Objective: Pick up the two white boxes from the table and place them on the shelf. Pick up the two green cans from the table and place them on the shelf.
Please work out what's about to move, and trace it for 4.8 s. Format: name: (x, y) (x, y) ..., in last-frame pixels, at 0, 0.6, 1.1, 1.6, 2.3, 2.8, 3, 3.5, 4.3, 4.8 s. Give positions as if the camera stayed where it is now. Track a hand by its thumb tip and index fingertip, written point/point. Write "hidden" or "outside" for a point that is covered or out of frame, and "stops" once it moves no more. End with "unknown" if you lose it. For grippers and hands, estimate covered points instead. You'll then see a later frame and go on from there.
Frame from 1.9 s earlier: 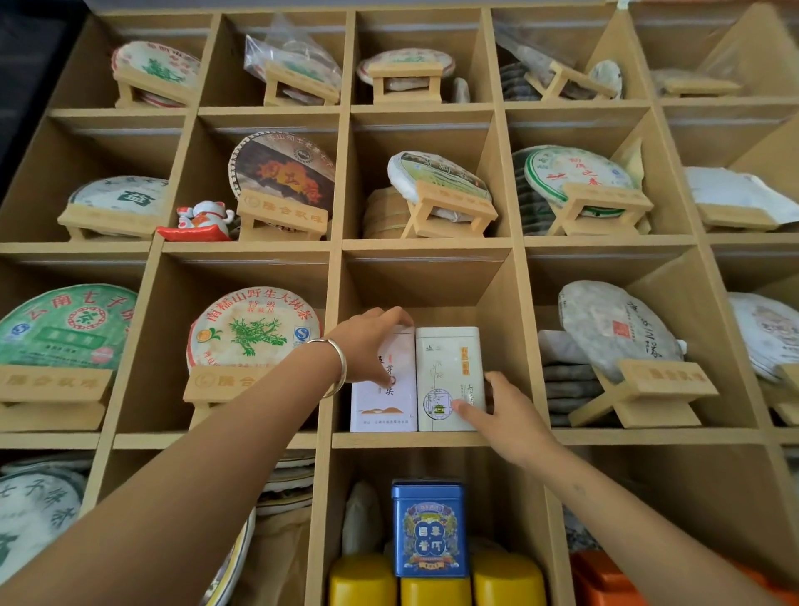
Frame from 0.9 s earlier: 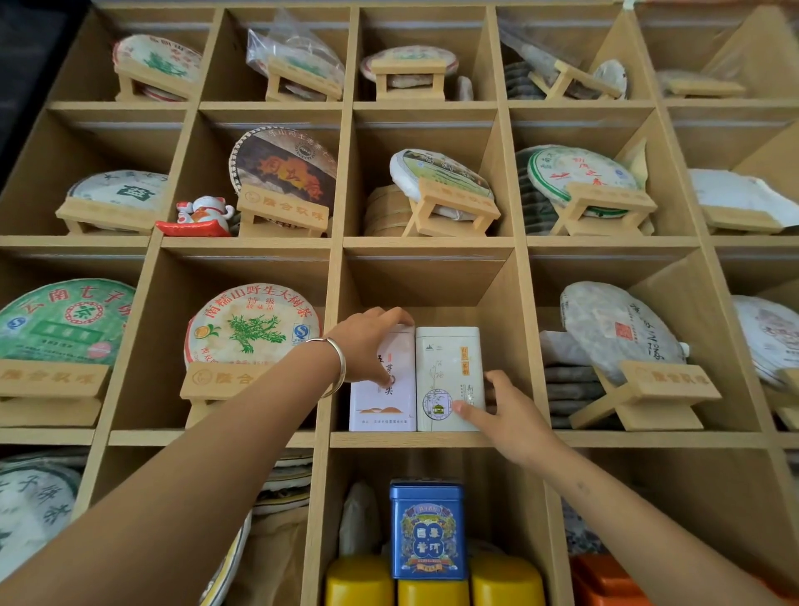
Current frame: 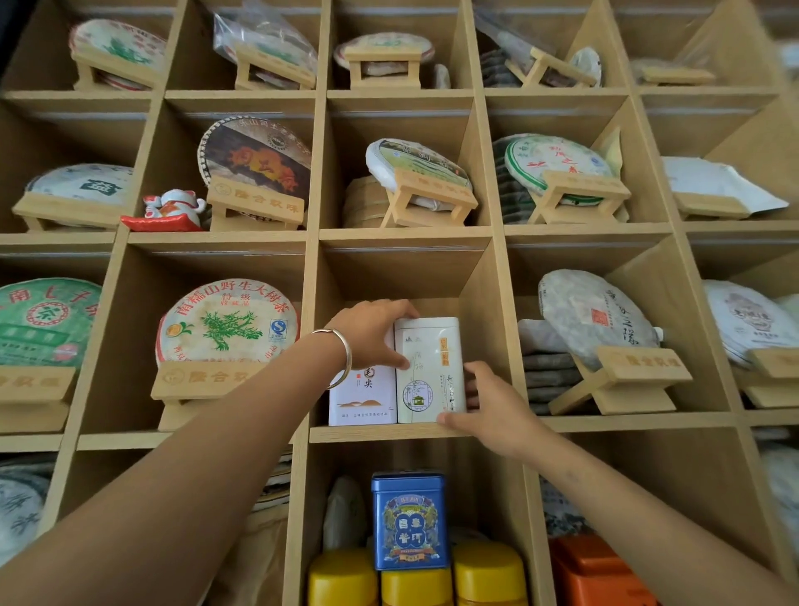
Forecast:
left hand: (410, 361)/(415, 317) (412, 361)/(416, 315) (484, 368)/(485, 342) outside unknown
right hand: (436, 418)/(455, 366) (437, 419)/(455, 373) (510, 411)/(519, 365) unknown

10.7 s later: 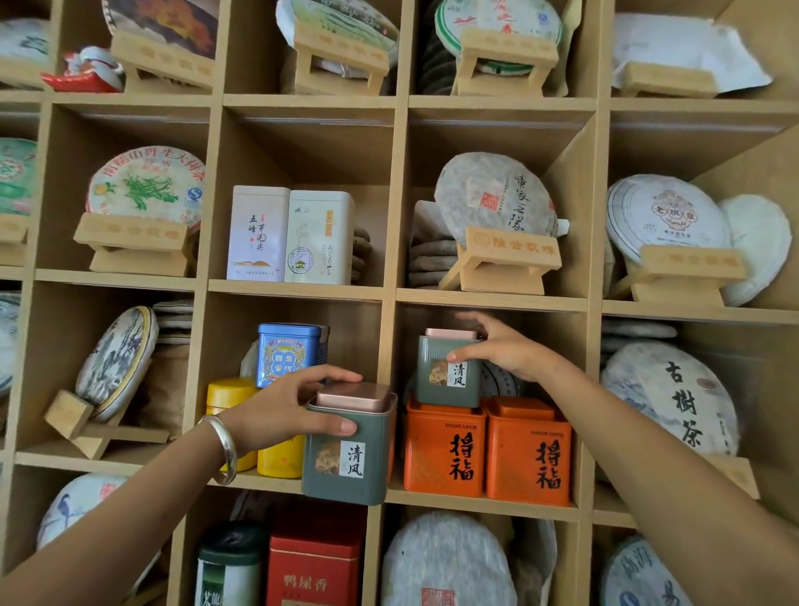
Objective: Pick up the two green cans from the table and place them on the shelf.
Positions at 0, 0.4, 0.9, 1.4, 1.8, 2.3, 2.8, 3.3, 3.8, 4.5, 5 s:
green can with pink lid: (350, 445) (350, 446) (388, 427) (507, 400) (551, 363) (541, 362) (533, 367) (534, 375) stops
left hand: (350, 428)/(364, 379) (351, 427)/(364, 382) (397, 405)/(400, 362) (524, 373)/(506, 332) (544, 339)/(514, 317) (528, 383)/(509, 345) (521, 382)/(508, 353) (522, 389)/(509, 364) (514, 392)/(491, 352) (506, 395)/(495, 354) (519, 394)/(491, 347)
right hand: (446, 363)/(450, 318) (445, 358)/(452, 317) (475, 351)/(491, 325) (513, 399)/(529, 365) (555, 360)/(582, 336) (547, 357)/(559, 331) (542, 360)/(547, 339) (543, 368)/(564, 356) (538, 368)/(557, 357) (543, 374)/(562, 359) (541, 375)/(560, 366)

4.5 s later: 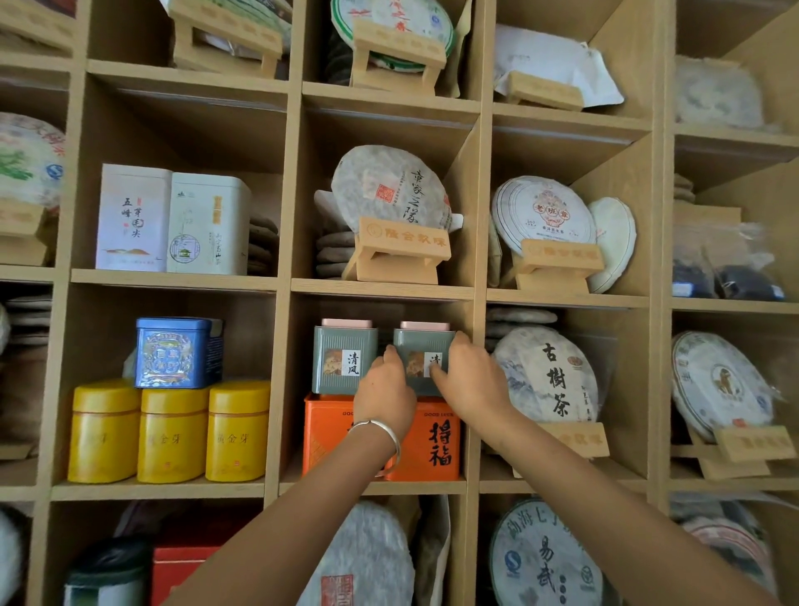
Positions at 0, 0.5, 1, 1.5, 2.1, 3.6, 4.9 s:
left hand: (401, 381)/(393, 342) (413, 378)/(390, 335) (406, 382)/(392, 345) (404, 387)/(402, 370) (401, 384)/(397, 365) (327, 395)/(318, 366) (312, 398)/(306, 377)
right hand: (435, 359)/(453, 344) (433, 359)/(451, 350) (438, 359)/(454, 356) (441, 366)/(450, 355) (438, 361)/(453, 353) (367, 379)/(375, 384) (373, 386)/(383, 387)

